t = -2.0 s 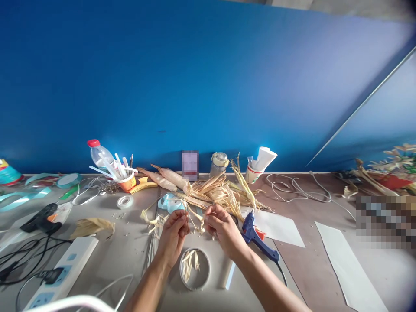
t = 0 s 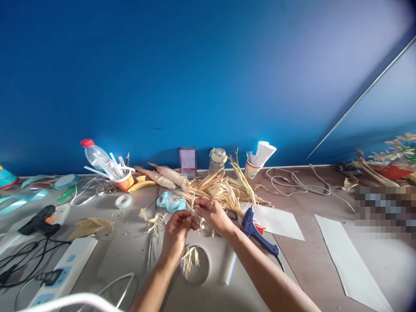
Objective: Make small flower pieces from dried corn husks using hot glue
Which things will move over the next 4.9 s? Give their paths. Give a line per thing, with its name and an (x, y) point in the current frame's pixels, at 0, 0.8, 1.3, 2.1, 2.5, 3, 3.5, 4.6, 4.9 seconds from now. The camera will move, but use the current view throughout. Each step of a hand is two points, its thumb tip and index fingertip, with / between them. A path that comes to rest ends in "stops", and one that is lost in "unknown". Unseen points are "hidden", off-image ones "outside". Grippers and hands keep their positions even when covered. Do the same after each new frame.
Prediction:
small corn husk flower piece: (193, 214) (188, 217) (184, 212) (177, 212) (177, 211) (185, 213) (195, 213) (196, 214) (192, 214)
left hand: (192, 217)/(190, 215) (187, 214)/(183, 213) (185, 214)/(185, 214) (174, 211)/(173, 211) (175, 212)/(175, 212) (186, 214)/(184, 215) (192, 216)/(190, 214) (193, 216)/(192, 217) (190, 215)/(189, 216)
right hand: (195, 210)/(190, 209) (207, 205)/(203, 210) (187, 211)/(185, 214) (200, 178)/(195, 168) (200, 177)/(194, 166) (218, 210)/(214, 210) (200, 216)/(198, 213) (196, 218)/(195, 211) (200, 215)/(197, 217)

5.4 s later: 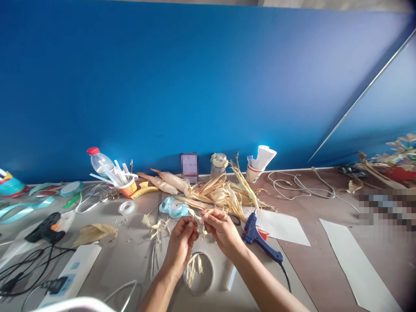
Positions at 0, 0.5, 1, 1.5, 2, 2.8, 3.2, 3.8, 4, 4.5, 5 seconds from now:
small corn husk flower piece: (196, 218) (199, 218) (201, 218) (200, 217) (198, 217) (192, 216) (184, 217) (182, 218) (181, 217) (185, 218) (187, 218)
black-handled scissors: (231, 219) (231, 219) (231, 219) (231, 219) (231, 219) (231, 219) (231, 219) (225, 227) (227, 223) (210, 238) (205, 239)
left hand: (195, 222)/(194, 223) (197, 223)/(196, 220) (199, 224)/(199, 221) (199, 224)/(198, 222) (197, 222)/(197, 222) (195, 219)/(193, 219) (190, 218)/(186, 225) (188, 217)/(187, 223) stops
right hand: (204, 215)/(203, 216) (203, 217)/(204, 219) (203, 217)/(203, 217) (203, 217)/(203, 217) (200, 219)/(200, 222) (201, 224)/(197, 208) (225, 221)/(222, 211) (228, 230)/(226, 219) (233, 233)/(226, 221) (209, 251)/(202, 241) (208, 254)/(199, 239)

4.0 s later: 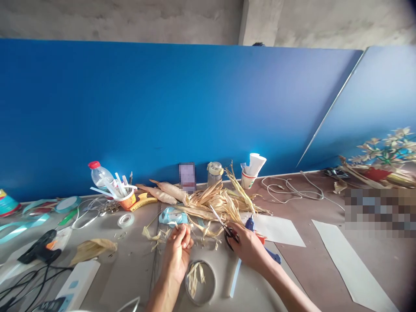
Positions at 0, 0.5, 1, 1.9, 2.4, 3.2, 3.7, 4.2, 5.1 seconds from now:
small corn husk flower piece: (181, 225) (186, 226) (187, 226) (188, 226) (187, 226) (196, 227) (194, 224) (200, 222) (198, 222)
black-handled scissors: (226, 229) (211, 242) (206, 244) (206, 246) (219, 231) (222, 218) stops
left hand: (187, 225)/(187, 229) (186, 225)/(185, 228) (188, 225)/(187, 229) (190, 227)/(190, 229) (197, 229)/(196, 232) (203, 232)/(203, 240) (191, 226)/(193, 227) (192, 227)/(193, 229) (196, 228)/(195, 230)
right hand: (232, 238)/(225, 228) (210, 256)/(203, 248) (209, 261)/(200, 246) (209, 260)/(199, 247) (225, 238)/(222, 217) (208, 236)/(199, 234) (208, 218)/(207, 208) (199, 222)/(203, 225) (197, 222)/(200, 225)

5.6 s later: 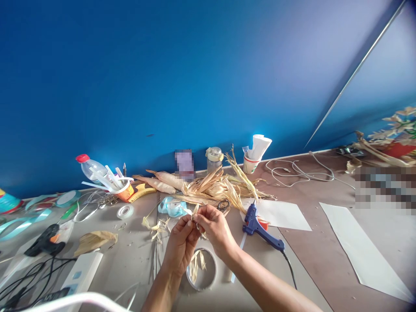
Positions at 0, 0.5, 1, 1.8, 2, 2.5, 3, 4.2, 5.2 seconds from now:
blue hot glue gun: (256, 225) (256, 225) (256, 225) (256, 225) (256, 225) (254, 225) (283, 218) (211, 243) (209, 242)
left hand: (194, 221)/(194, 222) (193, 221)/(193, 222) (194, 221)/(194, 220) (191, 221)/(188, 222) stops
right hand: (193, 214)/(198, 217) (191, 215)/(196, 219) (192, 215)/(197, 219) (212, 207)/(210, 206) (252, 226)/(250, 223) (267, 239)/(259, 223) (273, 230)/(272, 217) (212, 249)/(212, 247) (211, 245)/(217, 248)

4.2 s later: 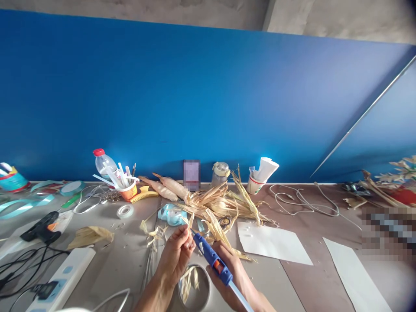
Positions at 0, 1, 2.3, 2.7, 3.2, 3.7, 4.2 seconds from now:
blue hot glue gun: (213, 258) (211, 256) (215, 258) (257, 243) (264, 253) stops
right hand: (210, 266)/(211, 264) (210, 262)/(216, 266) (212, 266)/(216, 267) (258, 250)/(258, 242) (267, 254)/(264, 238) (197, 232)/(185, 225) (189, 235)/(182, 225)

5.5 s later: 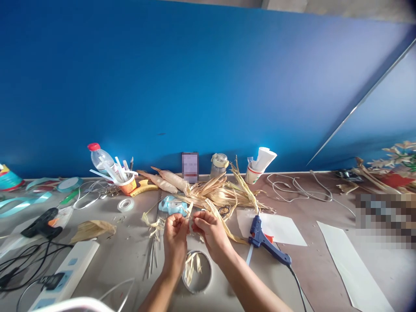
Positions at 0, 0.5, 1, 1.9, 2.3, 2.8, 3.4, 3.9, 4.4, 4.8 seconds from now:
small corn husk flower piece: (190, 212) (192, 212) (193, 213) (192, 217) (189, 213) (189, 211) (187, 210) (195, 214) (198, 220) (200, 220)
left hand: (188, 218)/(182, 216) (192, 219)/(189, 215) (193, 219)/(192, 217) (192, 221)/(192, 220) (187, 218)/(189, 217) (189, 218)/(190, 218) (189, 217)/(189, 218) (196, 221)/(195, 223) (200, 225)/(199, 227) (200, 227)/(200, 232)
right hand: (194, 219)/(193, 216) (200, 215)/(197, 216) (195, 217)/(195, 219) (193, 223)/(196, 221) (206, 216)/(206, 215) (200, 184)/(197, 183) (199, 180)/(196, 177) (205, 204)/(203, 213) (197, 209)/(203, 218) (213, 205)/(213, 212)

